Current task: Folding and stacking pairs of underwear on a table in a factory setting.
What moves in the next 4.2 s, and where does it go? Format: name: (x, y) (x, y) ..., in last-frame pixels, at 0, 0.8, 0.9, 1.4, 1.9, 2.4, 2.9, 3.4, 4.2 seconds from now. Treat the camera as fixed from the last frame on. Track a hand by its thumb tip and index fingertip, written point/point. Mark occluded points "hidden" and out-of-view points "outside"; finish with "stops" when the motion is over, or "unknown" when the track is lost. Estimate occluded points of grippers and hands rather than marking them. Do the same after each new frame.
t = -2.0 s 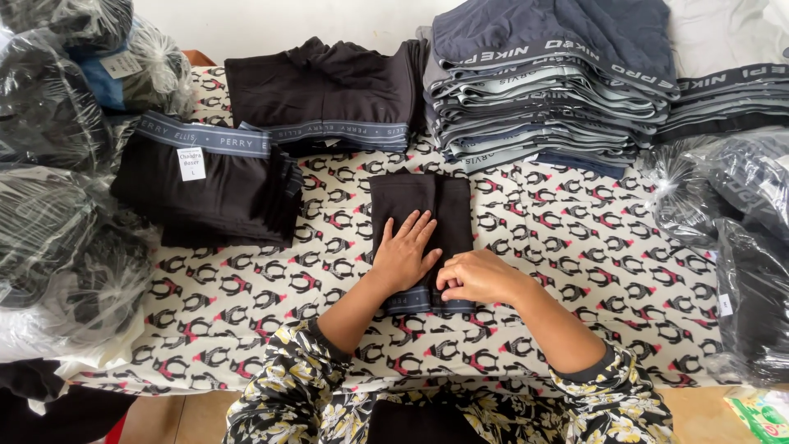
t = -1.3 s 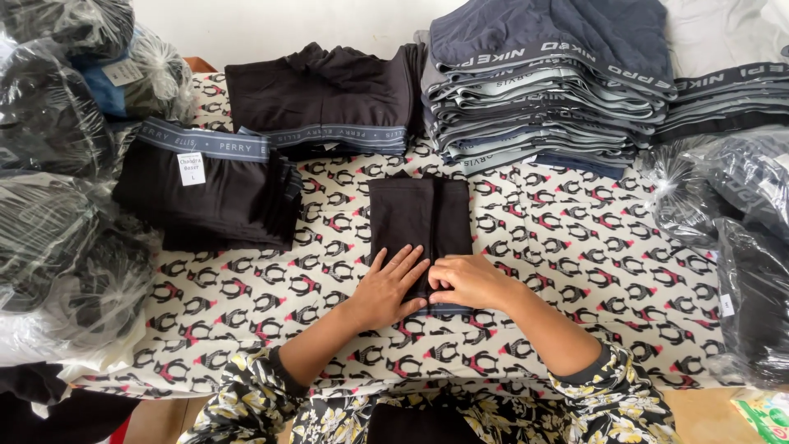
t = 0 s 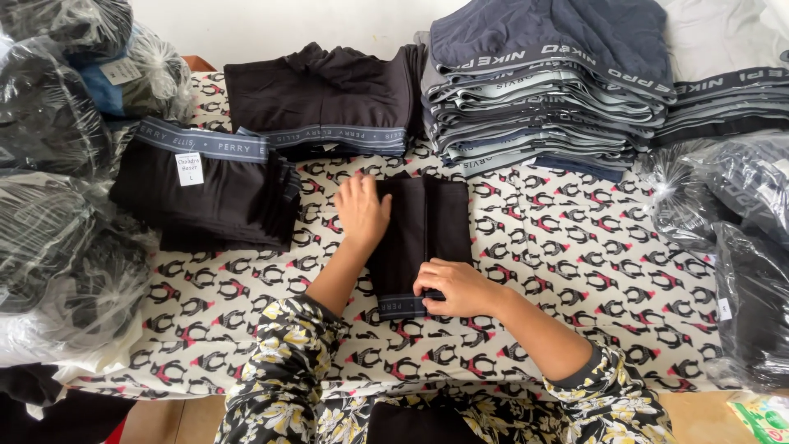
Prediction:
left hand: (388, 199)/(371, 182) (419, 276)/(432, 252) (417, 294)/(427, 260) (420, 319)/(430, 293) (417, 315)/(423, 296) (409, 316)/(414, 303) (411, 305)/(410, 311) (410, 282)/(410, 289) (419, 281)/(422, 289)
right hand: (425, 301)/(426, 296) (425, 302)/(425, 297) (429, 306)/(429, 300) (442, 314)/(443, 290) (438, 323)/(445, 301) (433, 323)/(445, 300) (426, 321)/(446, 298) (439, 305)/(443, 287) (444, 283)/(445, 288)

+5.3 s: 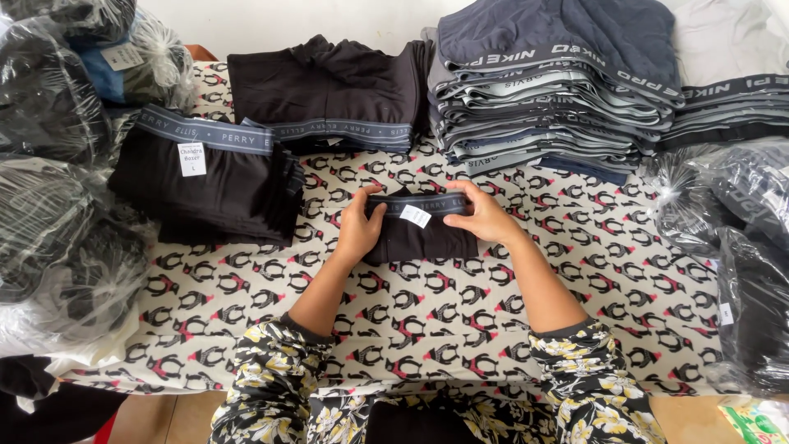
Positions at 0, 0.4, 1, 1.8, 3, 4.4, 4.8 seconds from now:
left hand: (382, 207)/(380, 191) (385, 199)/(366, 183) (371, 214)/(367, 213) (371, 205)/(366, 210) (389, 206)/(384, 189) (389, 208)/(384, 190) (403, 204)/(399, 193)
right hand: (444, 222)/(446, 184) (447, 212)/(450, 179) (451, 201)/(459, 206) (455, 215)/(463, 187) (453, 188)/(451, 182) (415, 228)/(427, 196) (415, 230)/(427, 195)

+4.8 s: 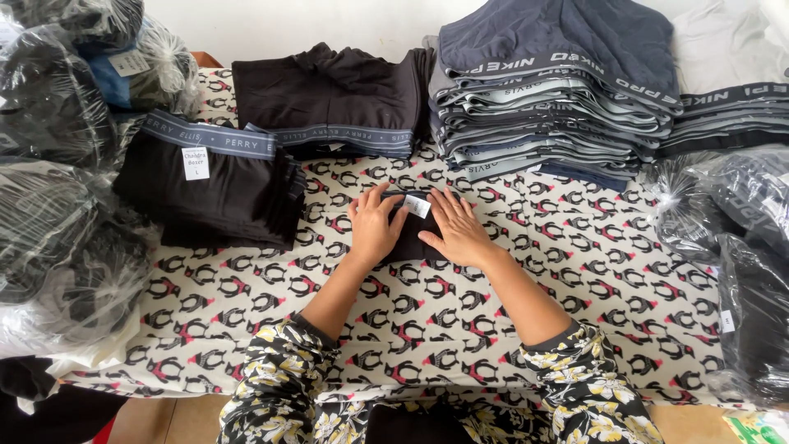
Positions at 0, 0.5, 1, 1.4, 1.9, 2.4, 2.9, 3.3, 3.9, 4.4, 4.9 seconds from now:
left hand: (405, 208)/(401, 197) (418, 233)/(410, 236) (404, 239)/(417, 222) (409, 242)/(420, 225) (385, 209)/(379, 184) (385, 210)/(386, 191) (424, 233)/(412, 202) (424, 233)/(412, 203) (425, 232)/(413, 202) (403, 224)/(392, 198) (413, 254)/(392, 196)
right hand: (417, 235)/(429, 200) (417, 236)/(429, 199) (418, 238)/(428, 198) (421, 236)/(413, 205) (418, 238)/(409, 211) (418, 239)/(409, 212) (466, 188)/(454, 182) (455, 199)/(460, 193) (431, 213)/(427, 202) (421, 232)/(420, 203) (417, 249)/(422, 202)

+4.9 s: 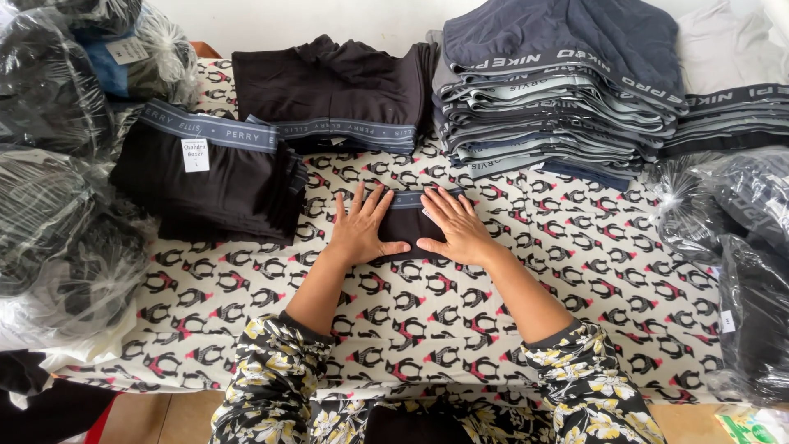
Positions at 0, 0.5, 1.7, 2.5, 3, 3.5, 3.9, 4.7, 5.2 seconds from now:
left hand: (412, 251)/(391, 193) (401, 262)/(389, 192) (397, 256)/(414, 247) (412, 252)/(411, 241) (411, 245)/(416, 228) (412, 245)/(416, 228) (414, 246)/(417, 228) (378, 204)/(386, 189) (380, 199)/(383, 195)
right hand: (416, 246)/(421, 199) (422, 272)/(423, 199) (475, 256)/(468, 248) (443, 221)/(443, 220) (428, 234)/(425, 232) (463, 198)/(470, 193) (461, 202)/(470, 181) (444, 211)/(451, 187) (449, 203)/(456, 191)

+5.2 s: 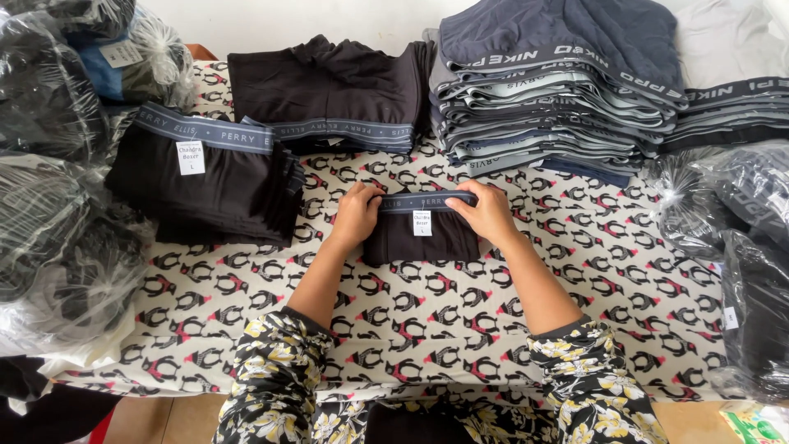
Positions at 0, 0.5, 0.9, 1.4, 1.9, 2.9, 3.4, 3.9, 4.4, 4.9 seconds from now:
left hand: (380, 198)/(383, 194) (403, 225)/(400, 220) (412, 237)/(398, 204) (406, 246)/(396, 206) (392, 253)/(377, 206) (364, 220)/(356, 206) (373, 213)/(363, 209) (364, 214)/(369, 214) (364, 218)/(372, 211) (358, 212)/(367, 203)
right hand: (449, 201)/(456, 189) (434, 210)/(433, 204) (424, 227)/(431, 195) (422, 248)/(433, 196) (428, 257)/(435, 195) (457, 203)/(473, 202) (459, 202)/(476, 196) (461, 210)/(475, 203) (467, 204)/(476, 199) (469, 196)/(478, 190)

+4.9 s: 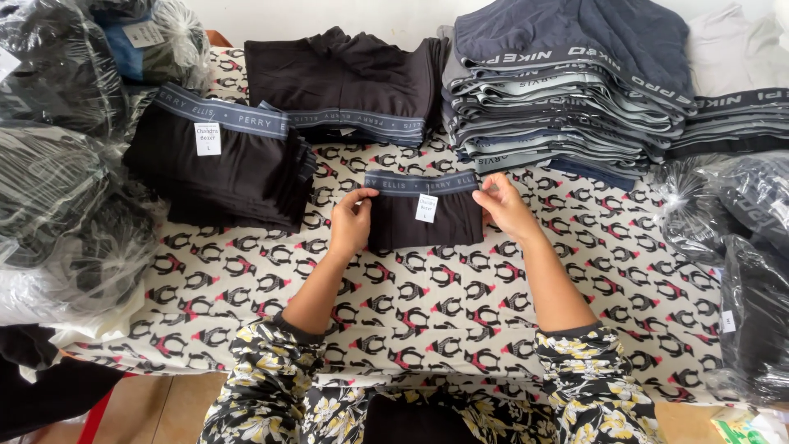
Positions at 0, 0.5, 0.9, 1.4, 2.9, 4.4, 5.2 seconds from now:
black boxer briefs with blue-gray waistband: (423, 211) (341, 151) (212, 143) (219, 147) (205, 139) stops
black boxer briefs with blue-gray waistband: (341, 83) (341, 83) (341, 83) (341, 83) (345, 86) (419, 186) (425, 249)
left hand: (367, 204)/(377, 196) (256, 138)/(273, 118) (134, 102)/(145, 86) (191, 119)/(198, 103) (384, 222)/(382, 206) (360, 222)/(382, 215) (391, 309)/(385, 285)
right hand: (476, 193)/(486, 188) (395, 175)/(396, 145) (262, 164)/(259, 129) (256, 163)/(265, 131) (421, 133)/(415, 125) (530, 239)/(522, 235) (512, 297)/(508, 295)

